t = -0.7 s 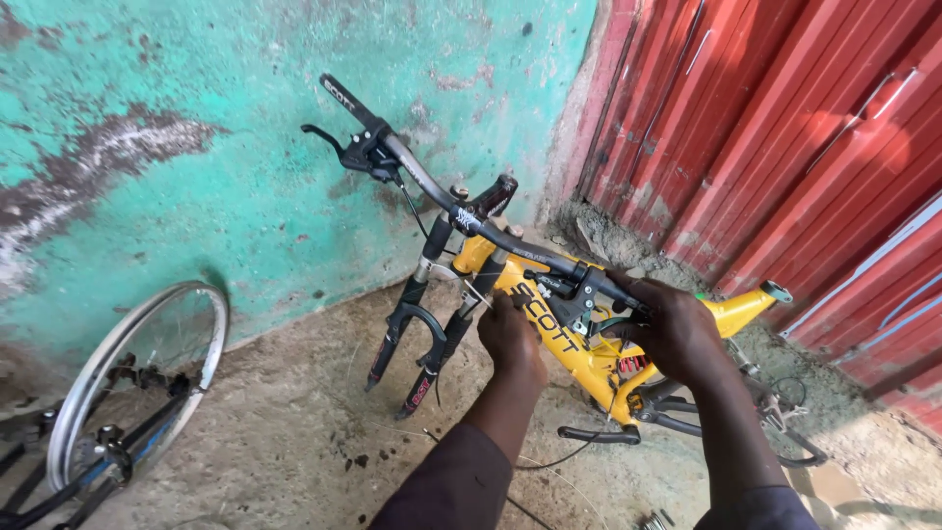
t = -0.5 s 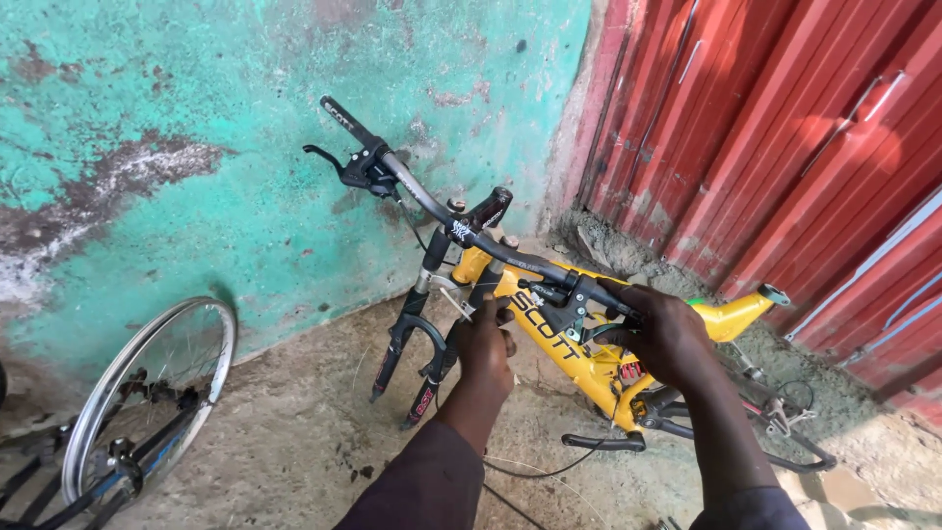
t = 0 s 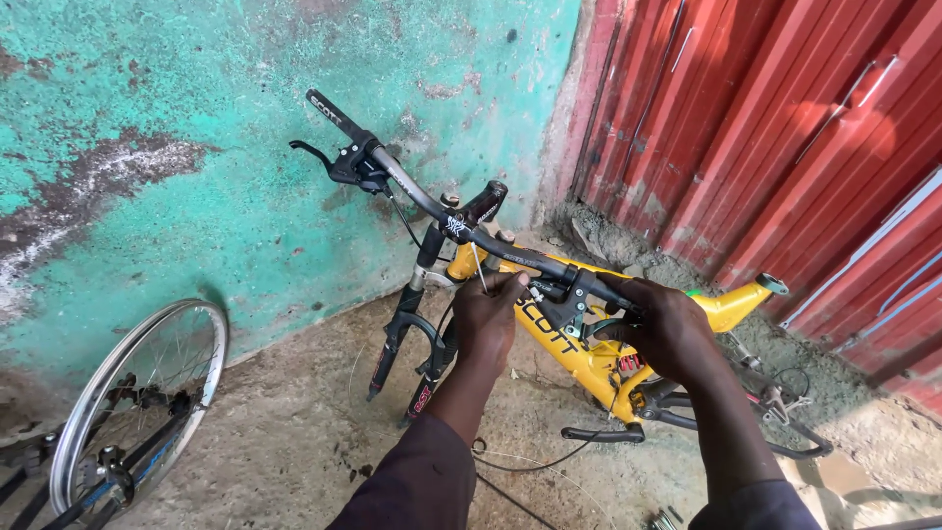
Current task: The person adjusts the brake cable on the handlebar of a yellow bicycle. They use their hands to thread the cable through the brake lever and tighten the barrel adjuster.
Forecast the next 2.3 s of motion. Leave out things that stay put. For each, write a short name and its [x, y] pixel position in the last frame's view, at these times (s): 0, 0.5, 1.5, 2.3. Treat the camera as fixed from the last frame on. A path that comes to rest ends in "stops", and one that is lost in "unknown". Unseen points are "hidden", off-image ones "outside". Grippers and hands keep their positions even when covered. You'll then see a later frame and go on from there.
black brake cable with metal end: [542, 465] [542, 466] [559, 465] [565, 466]

